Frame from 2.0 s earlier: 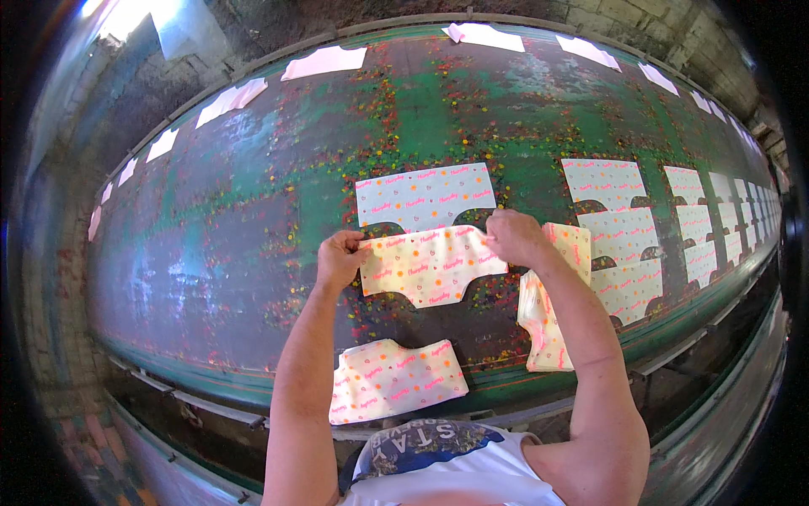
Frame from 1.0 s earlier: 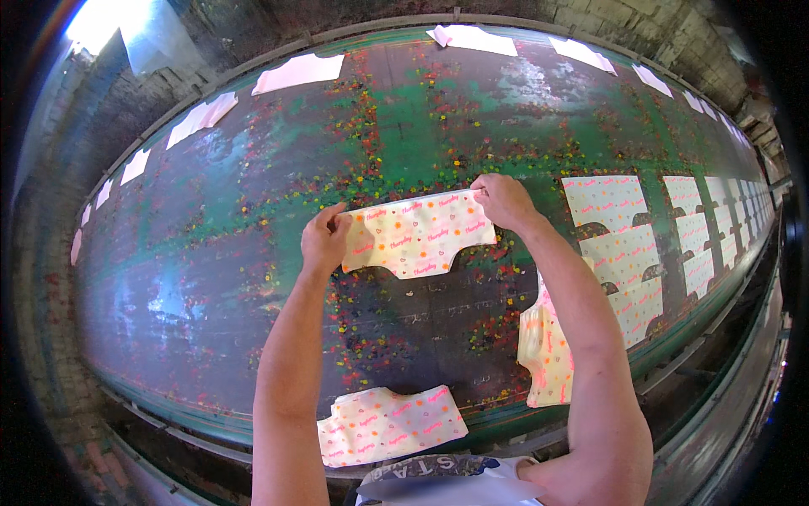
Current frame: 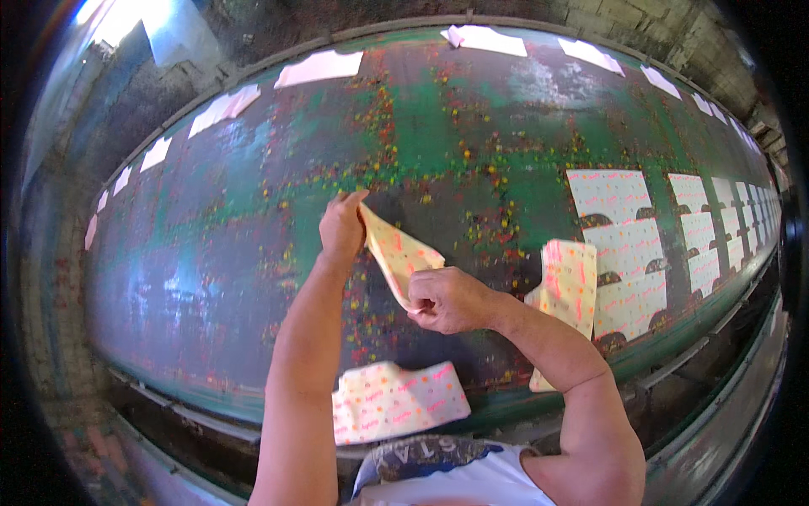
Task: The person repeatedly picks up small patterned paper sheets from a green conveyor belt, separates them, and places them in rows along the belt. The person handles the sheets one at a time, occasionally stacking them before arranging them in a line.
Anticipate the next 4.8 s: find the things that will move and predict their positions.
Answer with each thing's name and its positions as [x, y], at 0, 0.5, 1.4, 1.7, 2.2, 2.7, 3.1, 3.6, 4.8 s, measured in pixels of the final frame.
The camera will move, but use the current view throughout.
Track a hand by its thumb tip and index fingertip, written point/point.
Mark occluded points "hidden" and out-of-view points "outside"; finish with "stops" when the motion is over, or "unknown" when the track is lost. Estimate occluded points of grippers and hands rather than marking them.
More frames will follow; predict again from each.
thick stack of patterned sheets: [565, 297] [565, 297] [565, 297] [565, 297] [562, 317] [607, 325] [726, 335] [714, 323] [678, 310]
thin bunch of patterned sheets: [399, 257] [401, 353] [445, 420] [459, 430] [459, 434] [465, 416] [509, 430] [612, 414] [595, 406]
left hand: [358, 208]/[362, 197] [291, 330]/[300, 324] [369, 424]/[371, 418] [441, 432]/[438, 425] [443, 425]/[439, 425] [447, 401]/[443, 408] [516, 416]/[507, 418] [619, 412]/[602, 417] [599, 405]/[589, 406]
right hand: [421, 303]/[424, 296] [485, 362]/[479, 347] [516, 421]/[513, 410] [569, 389]/[573, 369] [547, 359]/[539, 355] [609, 334]/[612, 320] [738, 315]/[746, 292] [729, 305]/[730, 283] [692, 295]/[687, 289]

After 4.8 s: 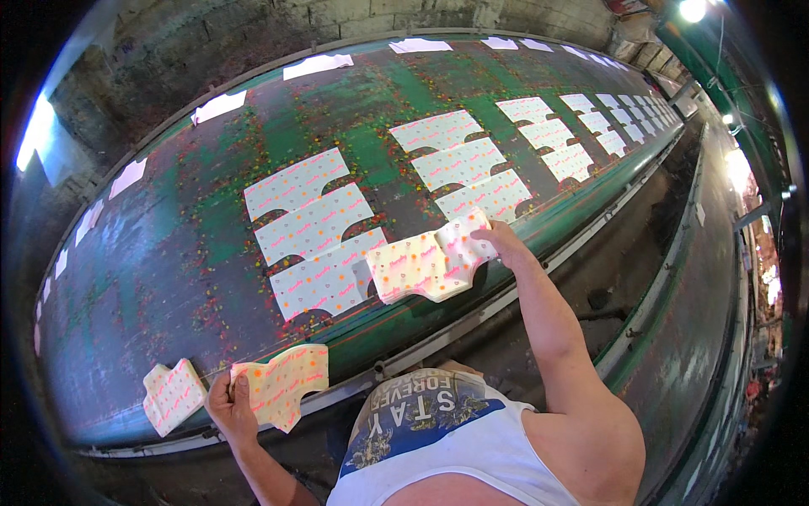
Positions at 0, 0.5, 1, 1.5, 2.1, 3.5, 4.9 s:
thick stack of patterned sheets: [430, 261] [434, 260] [432, 258] [561, 208] [558, 154] [551, 179] [551, 179]
thin bunch of patterned sheets: [281, 383] [280, 382] [280, 381] [286, 373] [459, 257] [426, 294] [426, 294]
patterned sheet: [297, 183] [297, 183] [297, 183] [297, 183] [297, 183] [297, 183] [270, 259]
left hand: [241, 374]/[243, 377] [240, 371]/[242, 370] [239, 369]/[239, 375] [250, 354]/[250, 361] [433, 245]/[427, 242] [268, 321]/[245, 314] [269, 284]/[260, 266]
right hand: [470, 235]/[470, 231] [488, 232]/[499, 233] [473, 236]/[474, 233] [590, 191]/[594, 186] [588, 171]/[584, 167] [421, 249]/[416, 245] [329, 284]/[329, 280]

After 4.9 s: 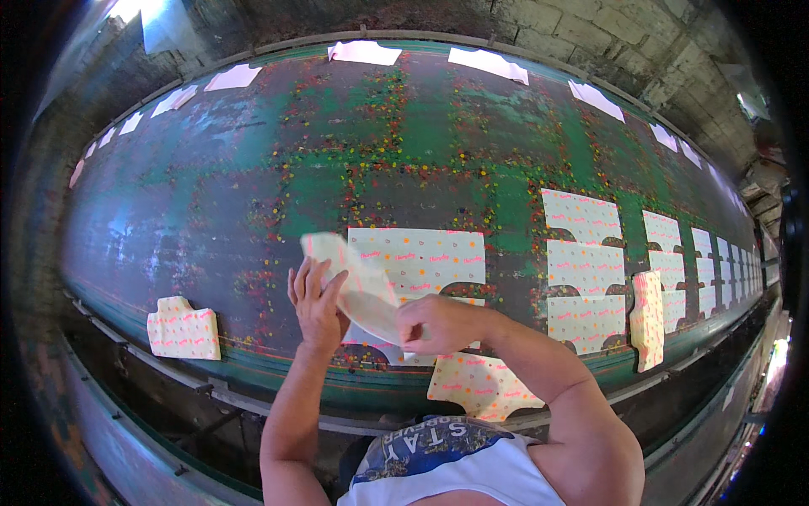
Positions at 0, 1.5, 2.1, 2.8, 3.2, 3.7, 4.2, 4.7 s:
patterned sheet: [356, 285] [389, 309] [409, 328] [390, 322] [382, 350] [522, 344] [582, 322] [573, 321]
left hand: [339, 294]/[340, 273] [352, 251]/[356, 243] [341, 305]/[340, 294] [348, 294]/[344, 282] [334, 286]/[342, 278] [460, 335]/[468, 329] [540, 307]/[537, 302] [522, 306]/[517, 293]
right hand: [407, 345]/[409, 340] [409, 377]/[415, 370] [479, 305]/[480, 303] [438, 337]/[442, 333] [418, 399]/[422, 391] [578, 348]/[577, 344] [625, 304]/[622, 302] [607, 301]/[609, 298]

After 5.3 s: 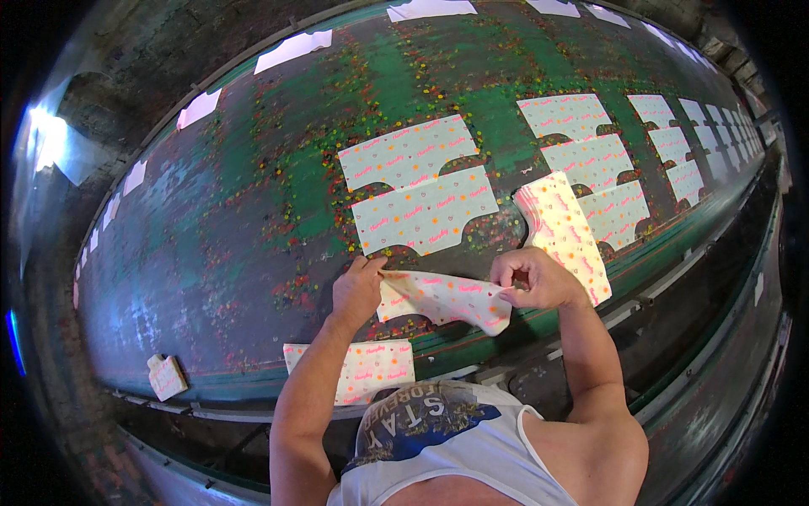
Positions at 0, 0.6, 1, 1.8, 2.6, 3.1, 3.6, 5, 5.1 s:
patterned sheet: [444, 299] [428, 217] [427, 218] [412, 165] [390, 193] [327, 314] [351, 374] hidden hidden
left hand: [377, 277]/[381, 267] [363, 218]/[359, 208] [364, 215]/[354, 203] [351, 168]/[347, 164] [346, 165]/[352, 153] [259, 300]/[258, 292] [291, 365]/[294, 363] [320, 358]/[302, 336] [321, 359]/[300, 332]
right hand: [501, 296]/[509, 289] [484, 170]/[481, 169] [481, 186]/[488, 184] [464, 123]/[461, 121] [414, 235]/[418, 227] [425, 324]/[420, 318] [416, 354]/[414, 347] [400, 354]/[402, 342] [397, 361]/[397, 349]

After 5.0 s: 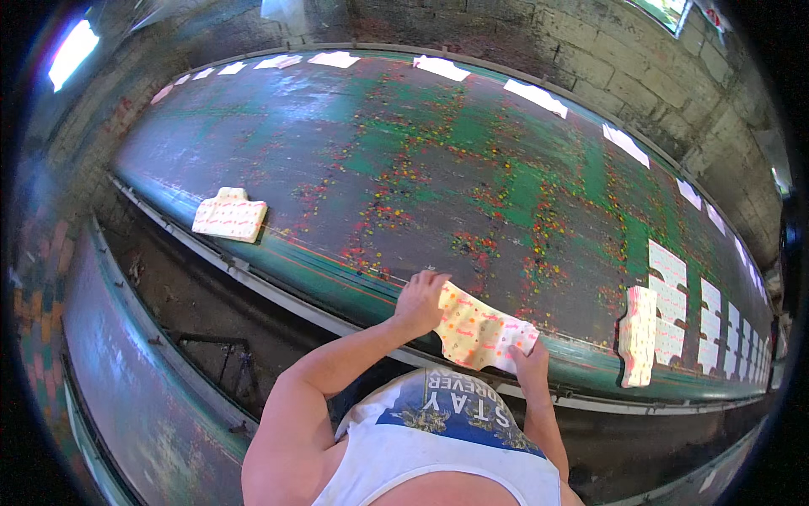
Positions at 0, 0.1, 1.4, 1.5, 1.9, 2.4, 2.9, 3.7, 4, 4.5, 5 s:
thick stack of patterned sheets: [637, 335] [637, 335] [637, 335] [637, 335] [637, 335] [629, 332] [657, 321] [581, 318] [561, 323] [557, 324] [560, 331]
thin bunch of patterned sheets: [484, 331] [484, 332] [570, 345] [582, 340] [603, 337] [609, 346] [609, 346] [609, 346] hidden hidden hidden
left hand: [442, 312]/[443, 283] [446, 312]/[453, 279] [498, 295]/[501, 295] [508, 290]/[510, 282] [550, 352]/[565, 326] [550, 356]/[562, 327] [570, 351]/[568, 321] [536, 299]/[536, 298] [516, 309]/[516, 304] [516, 302]/[512, 305] [554, 323]/[561, 288]
right hand: [511, 346]/[514, 340] [509, 349]/[512, 341] [588, 372]/[598, 359] [597, 370]/[608, 357] [630, 386]/[643, 379] [621, 373]/[630, 368] [663, 331]/[673, 321] [627, 324]/[631, 302] [601, 330]/[606, 312] [591, 335]/[599, 317] [589, 350]/[593, 345]

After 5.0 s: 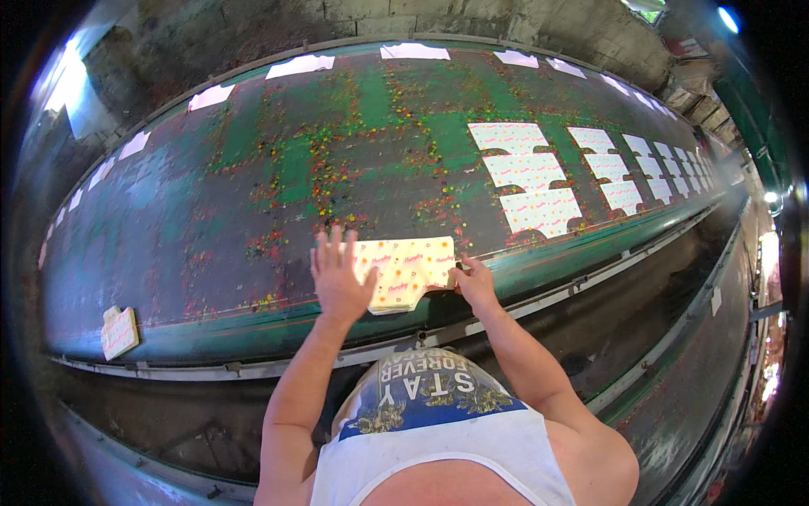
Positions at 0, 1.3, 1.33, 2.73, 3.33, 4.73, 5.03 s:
thick stack of patterned sheets: [402, 271] [387, 269] [385, 269] [533, 253] [569, 247] [656, 210] [659, 209]
left hand: [372, 272]/[352, 237] [370, 315]/[359, 297] [364, 314]/[353, 299] [457, 250]/[453, 240] [518, 244]/[503, 230] [631, 220]/[627, 218] [626, 225]/[619, 220]
right hand: [450, 270]/[457, 261] [418, 269]/[410, 258] [417, 270]/[409, 259] [568, 246]/[563, 225] [587, 256]/[577, 246] [675, 233]/[676, 227] [674, 227]/[674, 222]

